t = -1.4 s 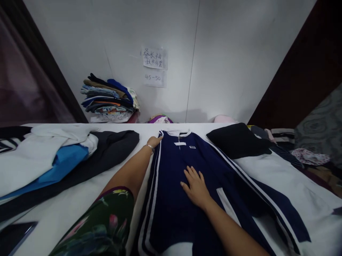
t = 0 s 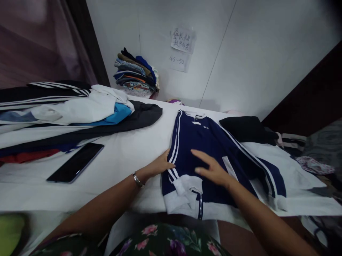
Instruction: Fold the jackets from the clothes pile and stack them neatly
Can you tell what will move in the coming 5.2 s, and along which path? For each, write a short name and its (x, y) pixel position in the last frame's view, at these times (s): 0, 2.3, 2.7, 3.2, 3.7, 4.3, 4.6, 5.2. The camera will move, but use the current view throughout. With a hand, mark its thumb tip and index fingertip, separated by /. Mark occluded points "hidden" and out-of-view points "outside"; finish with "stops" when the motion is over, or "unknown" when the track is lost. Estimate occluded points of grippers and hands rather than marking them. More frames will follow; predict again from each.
navy jacket with white stripes: (200, 151) (206, 156) (205, 158) (205, 157) (205, 157) (203, 159) (198, 162) (196, 160)
left hand: (177, 166)/(178, 150) (179, 173)/(183, 162) (179, 174)/(183, 163) (179, 174)/(183, 163) (180, 173)/(184, 163) (179, 154)/(176, 150) (167, 158)/(167, 155) (181, 154)/(178, 141)
right hand: (195, 169)/(192, 154) (296, 118)/(296, 119) (228, 147)/(231, 153) (246, 138)/(246, 141) (241, 168)/(243, 167) (247, 187)/(245, 178) (247, 195)/(241, 181) (239, 160)/(243, 153)

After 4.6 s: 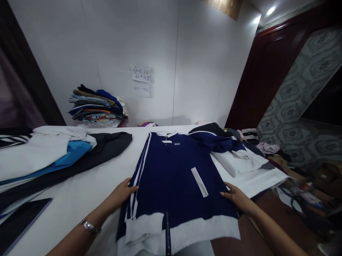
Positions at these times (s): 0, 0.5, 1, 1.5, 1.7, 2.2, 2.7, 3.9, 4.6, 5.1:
left hand: (140, 185)/(139, 182) (155, 175)/(151, 163) (157, 180)/(154, 169) (158, 179)/(154, 169) (158, 179)/(154, 169) (158, 179)/(154, 169) (157, 180)/(154, 169) (151, 178)/(150, 170) stops
right hand: (220, 193)/(215, 182) (210, 163)/(212, 155) (195, 157)/(194, 150) (195, 154)/(197, 150) (178, 154)/(179, 149) (162, 157)/(164, 151) (158, 160)/(160, 153) (167, 168)/(166, 161) (166, 136)/(168, 132) unknown

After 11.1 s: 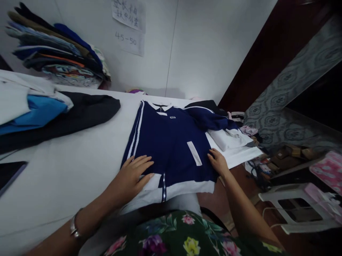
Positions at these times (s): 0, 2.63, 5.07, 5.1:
navy jacket with white stripes: (168, 146) (169, 146) (156, 145) (156, 145)
left hand: (152, 174)/(154, 164) (148, 173)/(151, 159) (139, 41)/(137, 37) (139, 41)/(138, 37)
right hand: (208, 154)/(207, 150) (240, 101)/(240, 93) (151, 163)/(149, 153) (150, 164)/(148, 153)

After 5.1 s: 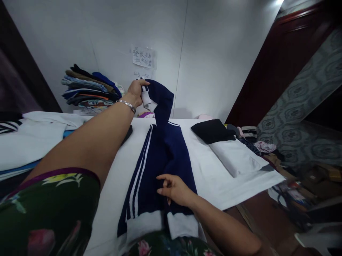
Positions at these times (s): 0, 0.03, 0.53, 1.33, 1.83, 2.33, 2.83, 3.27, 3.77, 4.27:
left hand: (149, 85)/(148, 82) (150, 85)/(149, 82) (152, 84)/(150, 82) (188, 191)/(181, 184) (160, 164)/(155, 161) (159, 170)/(156, 166) (160, 183)/(156, 173) (156, 188)/(156, 179) (140, 182)/(134, 172) (149, 191)/(148, 176)
right hand: (156, 193)/(155, 180) (155, 194)/(154, 181) (167, 175)/(165, 164) (185, 147)/(178, 149) (184, 159)/(182, 153) (186, 167)/(191, 156) (188, 193)/(190, 170) (190, 200)/(187, 187) (182, 192)/(178, 181) (187, 185)/(190, 168)

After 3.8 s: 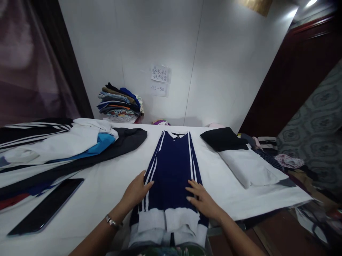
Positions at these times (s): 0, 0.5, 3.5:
left hand: (152, 180)/(148, 171) (159, 189)/(159, 176) unknown
right hand: (189, 195)/(186, 184) (195, 188)/(198, 173) (244, 165)/(248, 165)

